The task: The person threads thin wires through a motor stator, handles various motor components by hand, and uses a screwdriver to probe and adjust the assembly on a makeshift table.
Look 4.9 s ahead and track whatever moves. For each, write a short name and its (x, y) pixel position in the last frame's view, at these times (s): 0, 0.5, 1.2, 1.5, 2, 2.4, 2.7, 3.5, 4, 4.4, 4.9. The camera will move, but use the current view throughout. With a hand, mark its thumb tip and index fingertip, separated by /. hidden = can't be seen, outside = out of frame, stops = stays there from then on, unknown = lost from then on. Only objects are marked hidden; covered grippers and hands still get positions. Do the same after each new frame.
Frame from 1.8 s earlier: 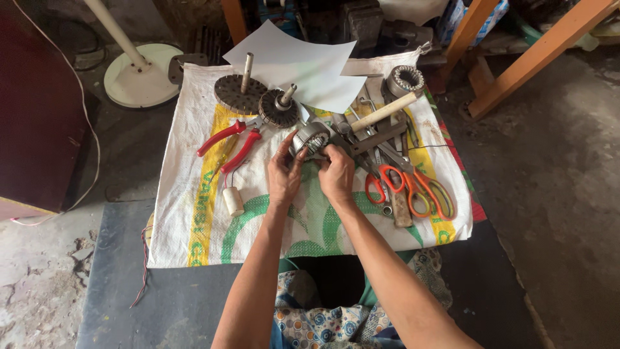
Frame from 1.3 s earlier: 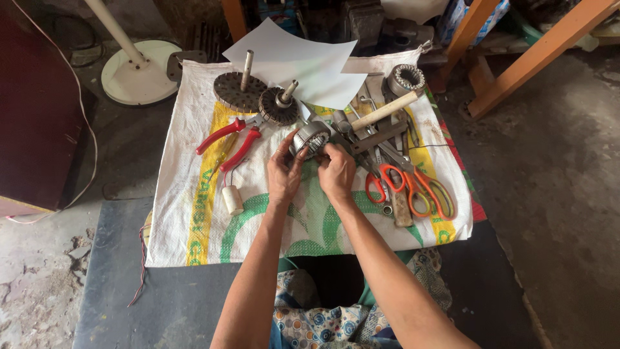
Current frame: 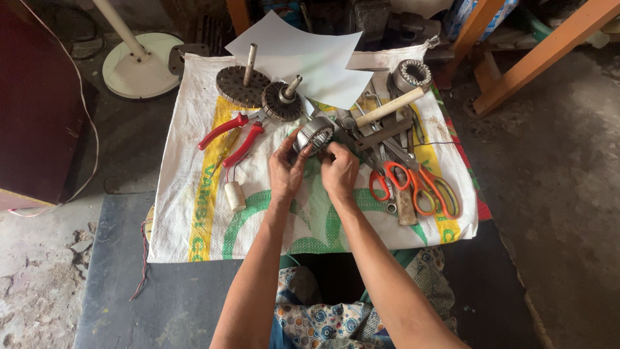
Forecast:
right hand: (324, 154)/(324, 151) (324, 155)/(326, 155) (323, 154)/(329, 151) (323, 157)/(324, 154) (325, 161)/(322, 154) (323, 155)/(328, 150) (324, 157)/(331, 154) (325, 156)/(328, 154) (326, 156)/(328, 154) (326, 158)/(325, 155) (328, 174)/(325, 158)

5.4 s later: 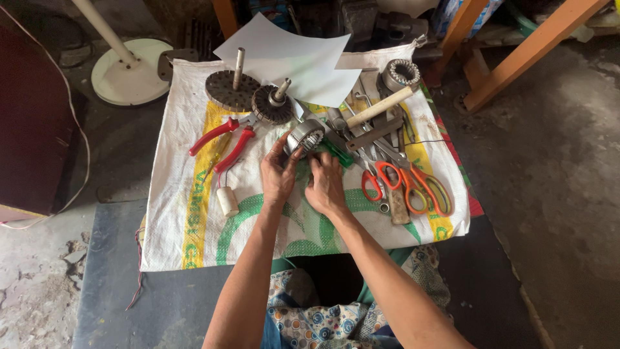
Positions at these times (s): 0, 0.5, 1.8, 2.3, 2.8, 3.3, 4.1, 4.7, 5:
silver cylindrical motor stator: (305, 139) (303, 139) (303, 139) (295, 138) stops
green-handled screwdriver: (331, 146) (334, 143) (342, 178) (333, 164) (328, 164) (331, 168) (327, 164) (323, 167) (321, 166)
left hand: (301, 150)/(290, 132) (312, 163)/(287, 127) (312, 159)/(284, 137) (305, 156)/(283, 141) (301, 156)/(278, 138) (308, 156)/(281, 132) (278, 101)/(288, 112) (284, 99)/(287, 114) (280, 101)/(283, 115)
right hand: (316, 182)/(313, 158) (330, 163)/(335, 142) (349, 188)/(352, 179) (345, 171)/(332, 157) (337, 175)/(322, 157) (343, 176)/(327, 160) (339, 172)/(327, 162) (327, 173)/(320, 165) (328, 175)/(322, 167)

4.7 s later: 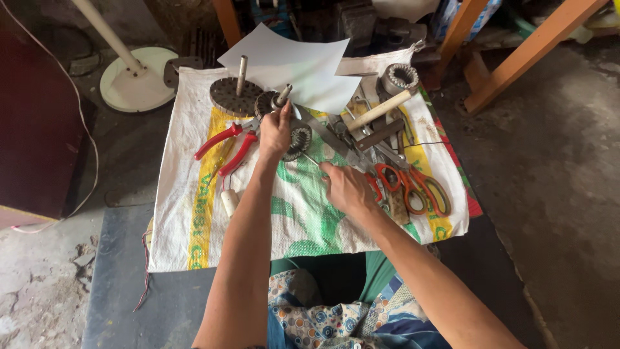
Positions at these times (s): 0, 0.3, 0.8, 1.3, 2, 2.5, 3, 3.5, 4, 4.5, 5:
green-handled screwdriver: (325, 170) (324, 168) (337, 175) (334, 164) (328, 161) (339, 161) (337, 162) (332, 158) (329, 158) (344, 159) (339, 157)
left hand: (287, 103)/(289, 117) (283, 104)/(286, 118) (283, 100)/(282, 118) (283, 103)/(287, 115) (291, 99)/(292, 117) (293, 101)/(292, 116) (293, 101)/(293, 113) (294, 101)/(294, 114) (298, 101)/(293, 112) stops
right hand: (329, 175)/(322, 167) (330, 177)/(325, 169) (354, 189)/(332, 166) (352, 180)/(335, 163) (347, 174)/(328, 158) (354, 178)/(341, 163) (351, 174)/(340, 162) (352, 168)/(335, 153) (345, 172)/(327, 155) (351, 168)/(345, 158) (358, 167)/(341, 153)

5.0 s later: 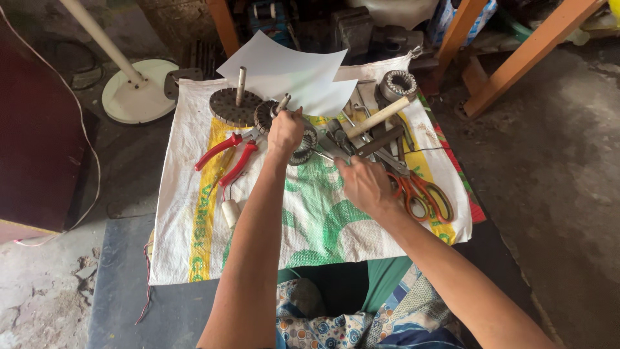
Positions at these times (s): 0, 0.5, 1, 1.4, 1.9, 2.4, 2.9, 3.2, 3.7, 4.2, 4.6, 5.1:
green-handled screwdriver: (339, 163) (340, 165) (343, 160) (343, 161) (342, 164) (340, 184) (339, 183) (337, 182) (338, 174) (338, 175) (341, 175) (345, 175)
left hand: (299, 107)/(296, 119) (303, 109)/(301, 120) (304, 123)/(285, 116) (331, 138)/(327, 135) (320, 122)/(294, 130) (319, 124)/(310, 126) (326, 131)/(309, 127) (325, 133)/(300, 124) (325, 134)/(298, 122) (328, 136)/(303, 122) (317, 131)/(305, 122) (325, 123)/(302, 119)
right hand: (358, 173)/(340, 159) (357, 181)/(342, 162) (340, 163)/(341, 153) (341, 163)/(343, 154) (337, 173)/(344, 161) (340, 197)/(344, 181) (340, 195)/(343, 181) (339, 192)/(341, 181) (348, 184)/(338, 170) (342, 180)/(338, 169) (346, 181)/(340, 170) (349, 183)/(346, 170)

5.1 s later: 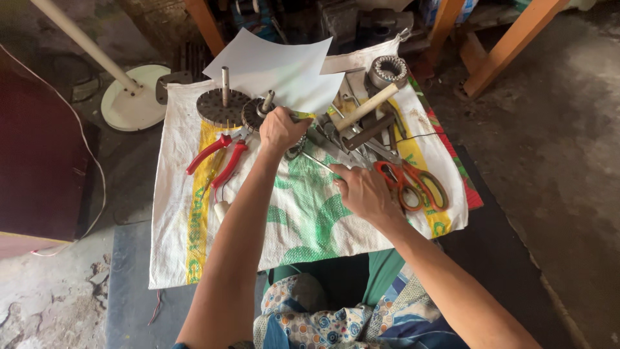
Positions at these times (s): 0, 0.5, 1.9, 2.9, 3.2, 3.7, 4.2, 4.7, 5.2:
left hand: (311, 119)/(289, 117) (305, 128)/(296, 123) (301, 129)/(299, 126) (296, 129)/(298, 125) stops
right hand: (337, 179)/(333, 166) (337, 179)/(331, 166) (344, 185)/(323, 167) (345, 180)/(329, 163) (339, 192)/(326, 168) (343, 181)/(328, 169) (342, 180)/(330, 169) (347, 183)/(326, 165) (345, 185)/(326, 167)

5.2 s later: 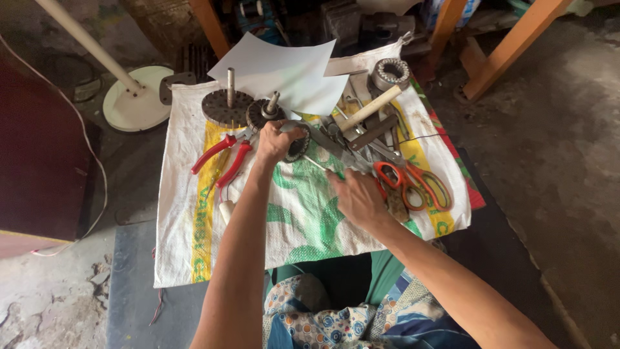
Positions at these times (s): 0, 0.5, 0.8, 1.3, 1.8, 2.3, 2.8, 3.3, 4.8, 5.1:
green-handled screwdriver: (330, 173) (334, 170) (334, 167) (334, 168) (332, 167) (330, 171) (345, 160) (344, 167) (321, 182) (349, 177)
left hand: (300, 132)/(300, 125) (302, 129)/(300, 126) (299, 128)/(301, 126) (299, 130)/(300, 126) (299, 130)/(300, 127) (307, 134)/(299, 128) (301, 127)/(301, 125) (297, 127)/(295, 125) (301, 132)/(277, 143) (281, 119)/(281, 130)
right hand: (349, 185)/(330, 167) (352, 181)/(336, 168) (351, 178)/(337, 167) (351, 178)/(337, 167) (350, 179)/(334, 165) (348, 183)/(334, 170) (353, 177)/(345, 162) (347, 190)/(347, 164) (338, 197)/(323, 174) (350, 189)/(346, 177)

